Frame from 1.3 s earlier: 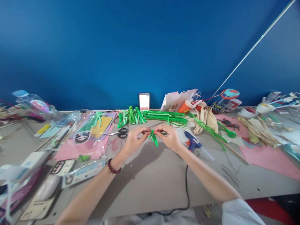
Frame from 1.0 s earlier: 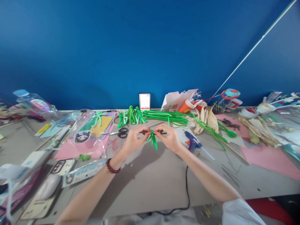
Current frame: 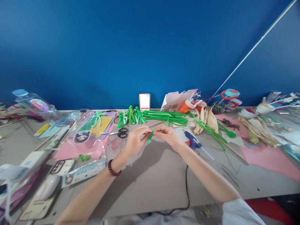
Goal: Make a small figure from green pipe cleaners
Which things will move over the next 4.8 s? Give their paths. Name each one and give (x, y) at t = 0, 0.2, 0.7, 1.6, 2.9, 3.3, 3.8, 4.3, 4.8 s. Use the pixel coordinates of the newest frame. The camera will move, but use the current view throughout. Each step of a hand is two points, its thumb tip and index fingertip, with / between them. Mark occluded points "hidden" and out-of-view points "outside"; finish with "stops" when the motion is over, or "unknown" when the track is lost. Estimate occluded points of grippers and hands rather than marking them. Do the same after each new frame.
left hand: (151, 134)/(152, 134) (151, 134)/(152, 135) (149, 134)/(152, 133) (149, 131)/(148, 131) (152, 132)/(147, 128) (150, 130)/(149, 131) (150, 131)/(150, 131) (152, 134)/(152, 133) (152, 134)/(151, 133)

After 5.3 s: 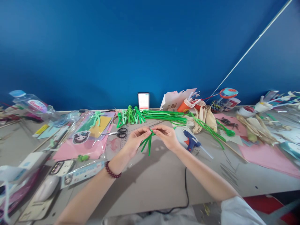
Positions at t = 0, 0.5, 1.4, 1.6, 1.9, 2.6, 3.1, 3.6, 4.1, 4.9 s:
green pipe cleaner figure with a long strand: (151, 134) (149, 128) (142, 123) (147, 128) (151, 132) (154, 134) (154, 134) (153, 131) (153, 133) (153, 134)
left hand: (151, 133)/(149, 134) (151, 131)/(149, 128) (141, 125)/(140, 131) (147, 129)/(145, 135) (152, 135)/(153, 138) (155, 135)/(154, 140) (156, 135)/(155, 139) (153, 134)/(154, 134) (148, 132)/(152, 132) (147, 135)/(154, 133)
right hand: (154, 132)/(152, 130) (156, 130)/(153, 124) (153, 140)/(151, 142) (155, 131)/(153, 130) (155, 132)/(152, 127) (156, 130)/(152, 130) (155, 131)/(154, 130) (157, 129)/(155, 125) (155, 132)/(152, 132) (153, 138)/(153, 138)

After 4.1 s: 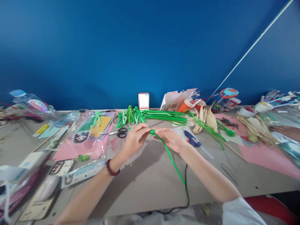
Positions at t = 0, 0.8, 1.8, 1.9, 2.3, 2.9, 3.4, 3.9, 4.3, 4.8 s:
left hand: (148, 132)/(153, 132) (147, 135)/(154, 133) (150, 137)/(154, 135) (150, 136)/(153, 135) (150, 134)/(153, 135) (151, 136)/(151, 141) (152, 136)/(153, 137) (152, 133)/(151, 137) (152, 134)/(151, 142) (151, 133)/(152, 135)
right hand: (156, 132)/(152, 132) (153, 138)/(153, 138) (155, 138)/(151, 140) (155, 135)/(151, 138) (156, 133)/(152, 135) (154, 138)/(153, 136) (153, 136)/(153, 132) stops

